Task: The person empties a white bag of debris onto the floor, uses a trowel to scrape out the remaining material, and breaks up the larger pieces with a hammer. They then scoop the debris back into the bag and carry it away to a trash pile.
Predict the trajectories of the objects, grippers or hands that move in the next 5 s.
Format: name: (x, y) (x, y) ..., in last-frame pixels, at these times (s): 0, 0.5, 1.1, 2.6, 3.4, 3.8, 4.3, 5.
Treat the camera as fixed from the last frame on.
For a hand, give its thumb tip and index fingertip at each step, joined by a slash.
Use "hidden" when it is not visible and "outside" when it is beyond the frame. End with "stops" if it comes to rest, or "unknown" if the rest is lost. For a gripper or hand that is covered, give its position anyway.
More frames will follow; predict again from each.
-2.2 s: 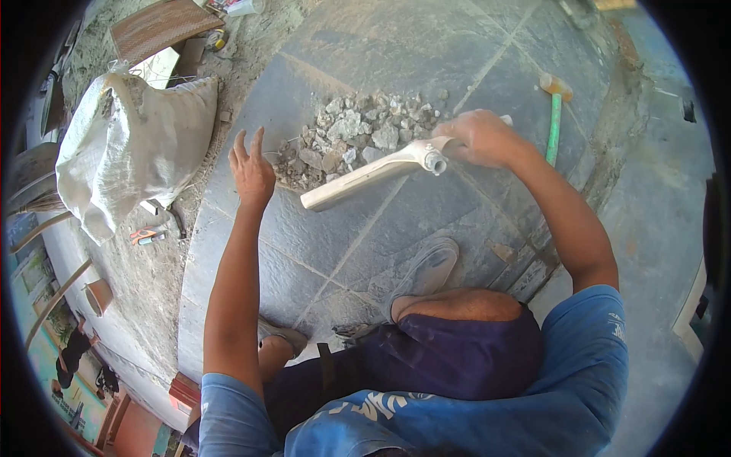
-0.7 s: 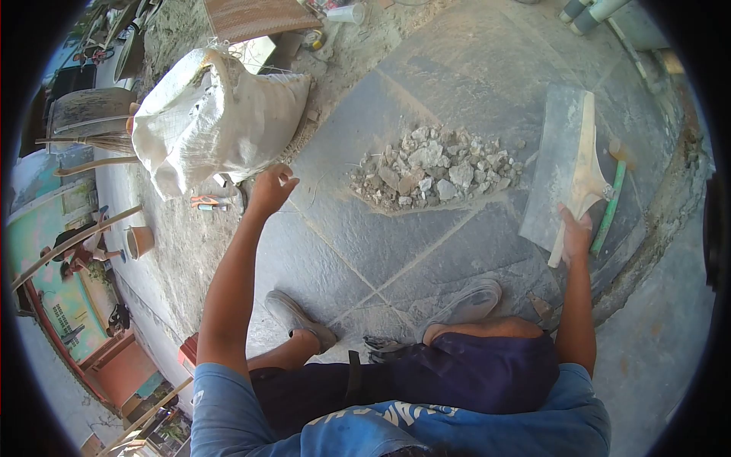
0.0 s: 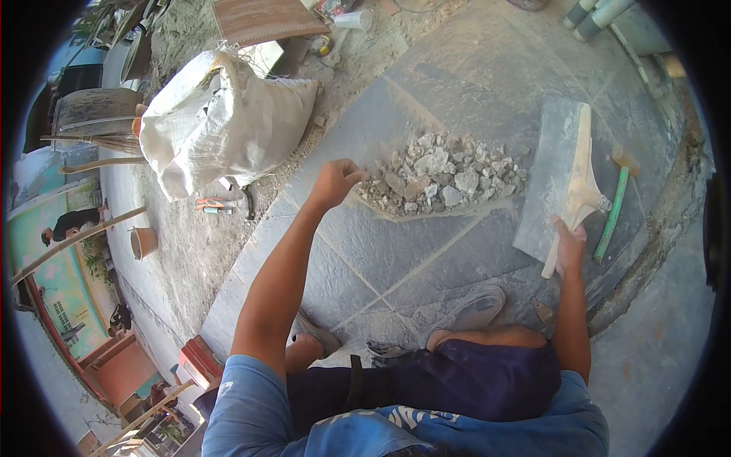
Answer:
wide scraper trowel with cream handle: (564, 185) (575, 188) (534, 171) (548, 145) (473, 189) (477, 191) (492, 191) (295, 190)
pile of concrete rubble: (441, 175) (441, 175) (441, 175) (441, 175) (450, 184) (462, 185) (475, 184) (245, 200)
thin piece of wire: (372, 177) (293, 205) hidden hidden hidden hidden hidden hidden
left hand: (365, 178)/(355, 179) (260, 229)/(251, 225) (319, 220)/(309, 194) (382, 176)/(363, 151) (433, 168)/(433, 154) (455, 177)/(440, 156) (281, 162)/(269, 140) (161, 165)/(165, 169)
right hand: (556, 218)/(562, 213) (567, 220)/(576, 215) (536, 211)/(555, 195) (562, 205)/(571, 186) (466, 230)/(473, 214) (475, 240)/(471, 211) (498, 241)/(492, 209) (324, 265)/(324, 214)

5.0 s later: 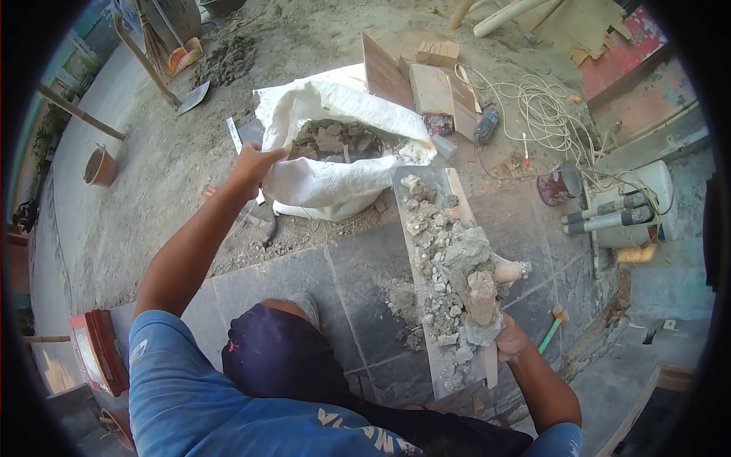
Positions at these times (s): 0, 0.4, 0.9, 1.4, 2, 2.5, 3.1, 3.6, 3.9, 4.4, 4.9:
wide scraper trowel with cream handle: (459, 280) (385, 220) (387, 226) (509, 252) (457, 286) (420, 305) (375, 347) (374, 342) (429, 283) (368, 319) (357, 334)
white woven sack: (340, 146) (339, 144) (327, 142) (330, 158) stops
pile of concrete rubble: (452, 274) (362, 179) (307, 129) hidden hidden hidden hidden hidden hidden hidden hidden
left hand: (288, 148)/(266, 148) (286, 155)/(284, 146) (255, 128)/(258, 130) (294, 250)/(280, 237) (390, 299)/(403, 275) (356, 315)/(386, 278) (408, 260)/(414, 236) (384, 235)/(384, 216) (388, 232)/(390, 220) (366, 230)/(370, 221) (367, 233)/(370, 222)
right hand: (480, 329)/(467, 301) (396, 214)/(380, 210) (425, 227)/(415, 226) (508, 303)/(519, 287) (477, 330)/(481, 312) (443, 339)/(448, 320) (402, 372)/(405, 357) (388, 369)/(395, 357) (425, 325)/(434, 317) (382, 356)/(389, 346) (360, 368)/(369, 363)

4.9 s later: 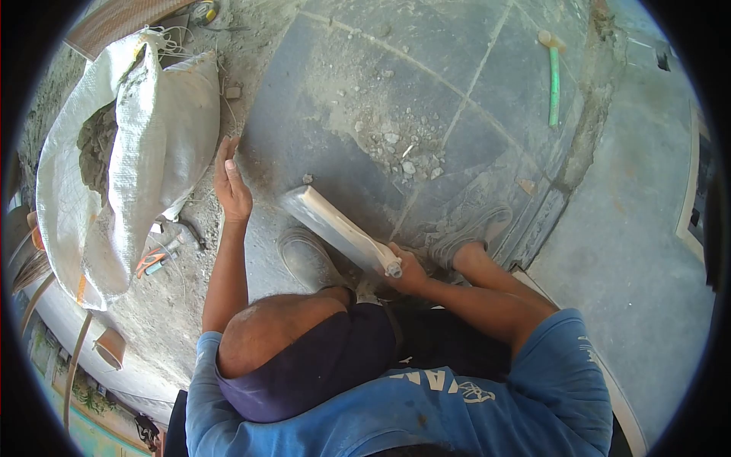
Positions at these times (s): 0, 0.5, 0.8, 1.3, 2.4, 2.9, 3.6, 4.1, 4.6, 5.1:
wide scraper trowel with cream handle: (345, 233) (354, 222) (336, 209) outside (367, 83) outside (383, 34) (353, 51) (375, 28) (515, 112)
left hand: (228, 160)/(226, 138) (234, 153)/(232, 132) (244, 145)/(242, 126) (316, 171)/(281, 137) (308, 139)/(273, 114) stops
right hand: (379, 266)/(384, 248) (386, 261)/(389, 240) (368, 250)/(376, 237) (480, 31)/(486, 8) (425, 94)/(406, 67) (508, 13)/(519, 1) (442, 60)/(428, 31) (411, 80)/(399, 52) (446, 67)/(442, 38) (562, 153)/(563, 128)

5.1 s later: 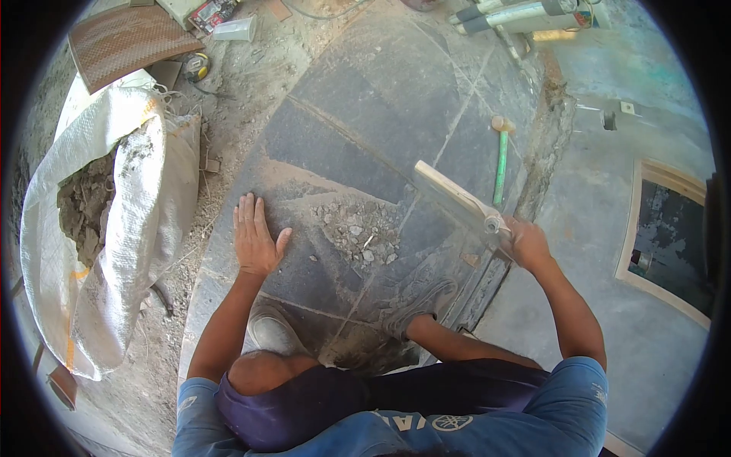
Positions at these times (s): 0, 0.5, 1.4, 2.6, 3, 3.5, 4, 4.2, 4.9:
wide scraper trowel with cream handle: (466, 208) (443, 180) (499, 151) (494, 149) (498, 175) (494, 156) (490, 146) (472, 148) (401, 207)
right hand: (504, 240)/(506, 219) (456, 222)/(467, 209) (505, 155)/(527, 129) (500, 152)/(524, 143) (505, 177)/(528, 166) (500, 165)/(519, 158) (490, 158)/(517, 154) (466, 167)/(494, 160) (405, 254)/(419, 239)

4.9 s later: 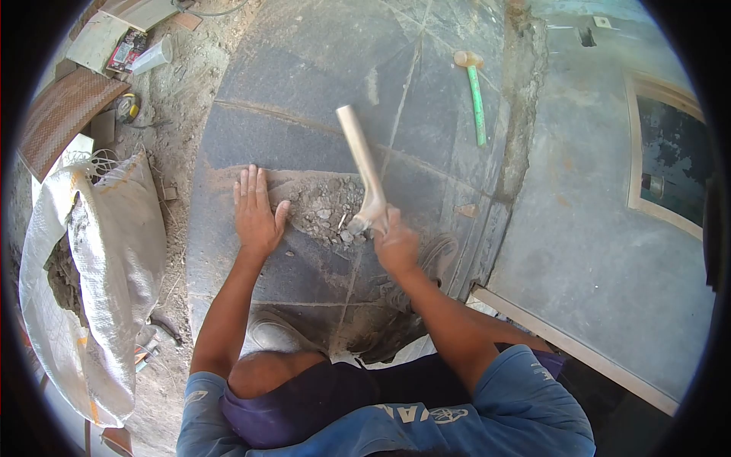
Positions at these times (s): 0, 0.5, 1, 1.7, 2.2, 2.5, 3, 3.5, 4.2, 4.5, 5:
wide scraper trowel with cream handle: (365, 177) (340, 113) (420, 242) (344, 215) (338, 212) (308, 207) hidden hidden (282, 159) (310, 199) (379, 188)
left hand: (285, 199)/(258, 170) (287, 218)/(273, 185) (259, 196)/(255, 171) (315, 215)/(317, 193) (320, 223)/(315, 193) (152, 320)/(125, 311) (87, 403)/(88, 394) (74, 411)/(69, 395) (297, 284)/(248, 246) (293, 266)/(242, 236) (276, 265)/(228, 239)
right hand: (383, 227)/(394, 206) (379, 162)/(379, 148) (411, 267)/(419, 256) (336, 255)/(337, 248) (331, 260)/(321, 246) (318, 259)/(305, 235) (68, 338)/(49, 286) (54, 297)/(81, 255) (335, 179)/(319, 154) (367, 229)/(358, 206) (386, 221)/(392, 209)

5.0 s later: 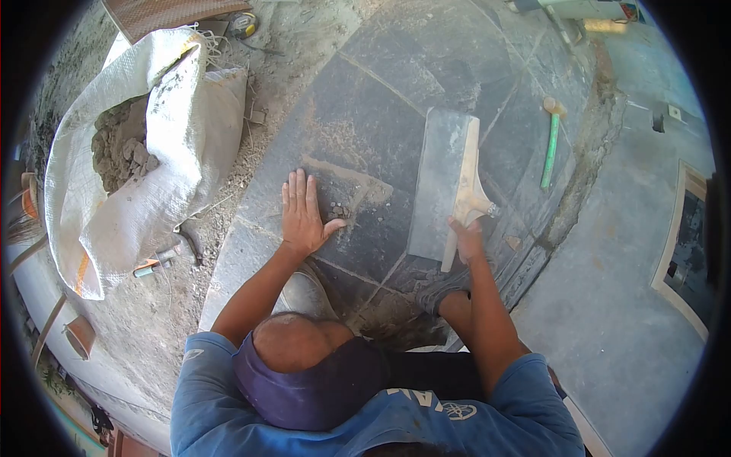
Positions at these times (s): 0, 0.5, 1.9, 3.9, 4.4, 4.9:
wide scraper trowel with cream handle: (452, 189) (381, 177) (450, 31) hidden hidden hidden
white woven sack: (143, 154) (143, 154) (111, 185) hidden hidden (210, 72)
left hand: (343, 218)/(307, 176) (385, 202)/(378, 169) (134, 288)/(143, 258) unknown
right hand: (450, 220)/(456, 213) (377, 222)/(379, 209) (437, 95)/(449, 82) unknown

